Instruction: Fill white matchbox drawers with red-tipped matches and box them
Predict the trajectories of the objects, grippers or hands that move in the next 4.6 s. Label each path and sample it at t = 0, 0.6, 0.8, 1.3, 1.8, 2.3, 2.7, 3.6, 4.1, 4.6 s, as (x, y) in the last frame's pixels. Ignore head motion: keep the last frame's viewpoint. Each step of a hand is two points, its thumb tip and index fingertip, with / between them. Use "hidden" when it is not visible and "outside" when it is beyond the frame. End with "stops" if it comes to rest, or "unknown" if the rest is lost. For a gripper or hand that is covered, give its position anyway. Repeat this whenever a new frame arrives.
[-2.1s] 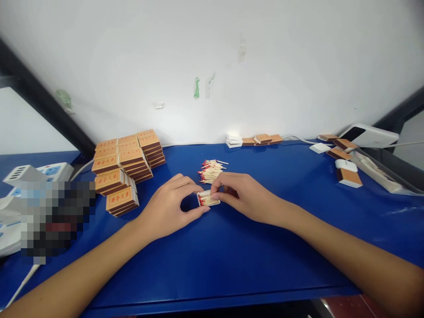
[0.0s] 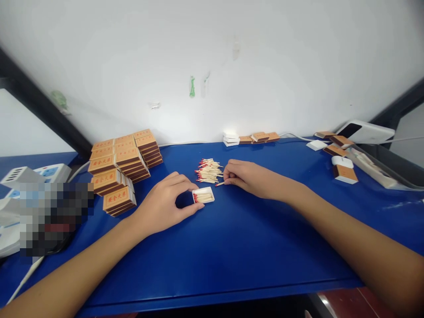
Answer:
red-tipped match: (221, 184) (204, 194) hidden hidden hidden hidden hidden hidden hidden hidden
red-tipped match: hidden hidden hidden hidden (207, 181) (206, 183) (206, 182) (203, 193) hidden hidden
right hand: (227, 179)/(229, 183) (211, 188)/(213, 190) (213, 181)/(213, 181) (215, 178)/(216, 180) (210, 183)/(210, 184) (210, 183)/(213, 185) (211, 182)/(212, 184) (210, 187)/(210, 189) (213, 182)/(215, 185) (214, 180)/(215, 182)

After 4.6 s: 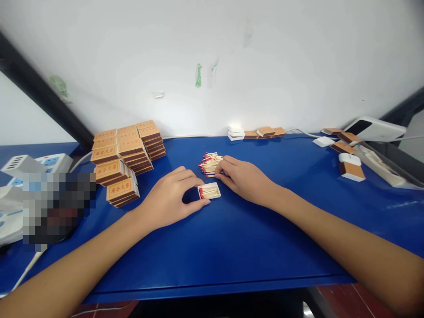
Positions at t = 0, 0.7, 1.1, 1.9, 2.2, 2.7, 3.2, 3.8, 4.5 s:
red-tipped match: (212, 175) (213, 176) (207, 187) hidden hidden hidden hidden hidden hidden
right hand: (218, 174)/(219, 176) (219, 174)/(222, 176) (212, 185)/(213, 188) (224, 172)/(225, 173) (222, 173)/(224, 176) (219, 178)/(220, 182) (218, 178)/(218, 181) (218, 178)/(218, 181) (220, 174)/(219, 175)

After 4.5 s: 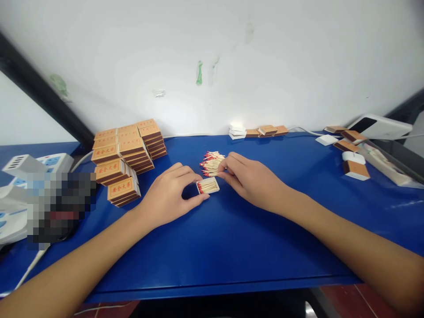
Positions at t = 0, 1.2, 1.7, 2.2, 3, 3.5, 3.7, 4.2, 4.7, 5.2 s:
red-tipped match: hidden (214, 174) (215, 176) (207, 185) hidden hidden hidden hidden hidden hidden
red-tipped match: hidden hidden hidden hidden hidden hidden (210, 172) (213, 172) (209, 186) (208, 187)
right hand: (221, 173)/(221, 174) (222, 174)/(222, 176) (222, 174)/(224, 176) (216, 185)/(218, 188) (219, 173)/(222, 174) (219, 173)/(221, 172) (217, 172)/(218, 174) (222, 171)/(222, 172) (219, 187)/(219, 189) (217, 188)/(215, 192)

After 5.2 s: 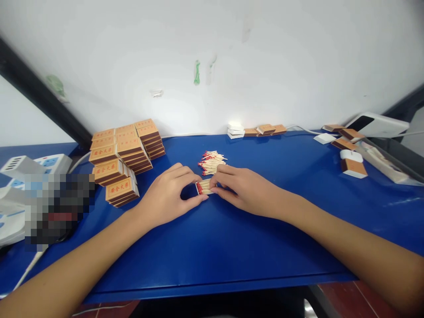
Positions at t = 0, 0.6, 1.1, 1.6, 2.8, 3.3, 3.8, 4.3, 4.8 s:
red-tipped match: hidden hidden (212, 171) (206, 185) hidden hidden hidden hidden hidden
left hand: (206, 195)/(202, 184) (207, 197)/(204, 186) (205, 193)/(202, 183) (206, 194)/(202, 184) (210, 202)/(207, 192) (210, 202)/(205, 193) stops
right hand: (215, 188)/(214, 191) (219, 174)/(218, 175) (219, 172)/(222, 175) (215, 186)/(215, 189) (210, 193)/(213, 193) (212, 194)/(207, 201) (212, 190)/(212, 190) (220, 174)/(213, 175) (218, 175)/(217, 176)

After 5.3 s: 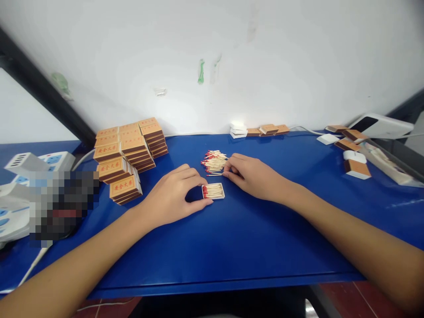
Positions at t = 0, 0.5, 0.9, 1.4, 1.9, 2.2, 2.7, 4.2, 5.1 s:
white matchbox drawer: (213, 192) (213, 191) (213, 191) (210, 185) (211, 187) (210, 187) (210, 185) (207, 179) (207, 176)
orange matchbox sleeve: (268, 129) (268, 129) (268, 129) (268, 129) (268, 129) (269, 127) (271, 125) (249, 167) (230, 171)
red-tipped match: (217, 174) (215, 173) (214, 175) (211, 184) hidden hidden hidden hidden hidden
left hand: (211, 200)/(208, 188) (212, 200)/(209, 188) (211, 198)/(207, 187) (208, 193)/(204, 184) (209, 194)/(206, 184) (208, 195)/(205, 183) (208, 194)/(204, 184) (204, 185)/(198, 179) (206, 185)/(201, 175)
right hand: (227, 172)/(228, 176) (223, 173)/(224, 174) (223, 172)/(225, 174) (220, 183)/(222, 185) (228, 167)/(230, 169) (265, 125)/(268, 127) (263, 128)/(273, 124) (255, 174)/(241, 161) (231, 182)/(223, 169)

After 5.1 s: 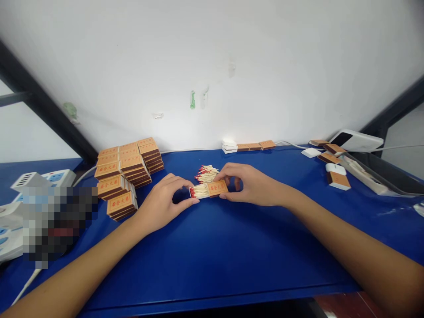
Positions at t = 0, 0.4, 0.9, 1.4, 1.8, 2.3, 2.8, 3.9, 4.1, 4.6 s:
white matchbox drawer: (199, 191) (198, 185) (197, 184) (199, 197) (200, 200) hidden hidden hidden hidden hidden
orange matchbox sleeve: (218, 187) (216, 179) (208, 180) (200, 196) (202, 200) (166, 177) (164, 177) hidden hidden (157, 172)
left hand: (198, 200)/(195, 191) (197, 194)/(192, 182) (200, 195)/(194, 180) (205, 213)/(197, 186) (204, 208)/(195, 196) (165, 182)/(161, 176) (163, 176)/(163, 177) (180, 176)/(182, 173) (194, 180)/(196, 178) (194, 186)/(197, 183)
right hand: (221, 197)/(214, 184) (218, 190)/(213, 174) (212, 184)/(207, 165) (201, 206)/(199, 172) (201, 215)/(198, 173) (215, 182)/(207, 172) (215, 184)/(209, 181) (229, 165)/(225, 170) (237, 145)/(233, 146) (232, 141)/(230, 142)

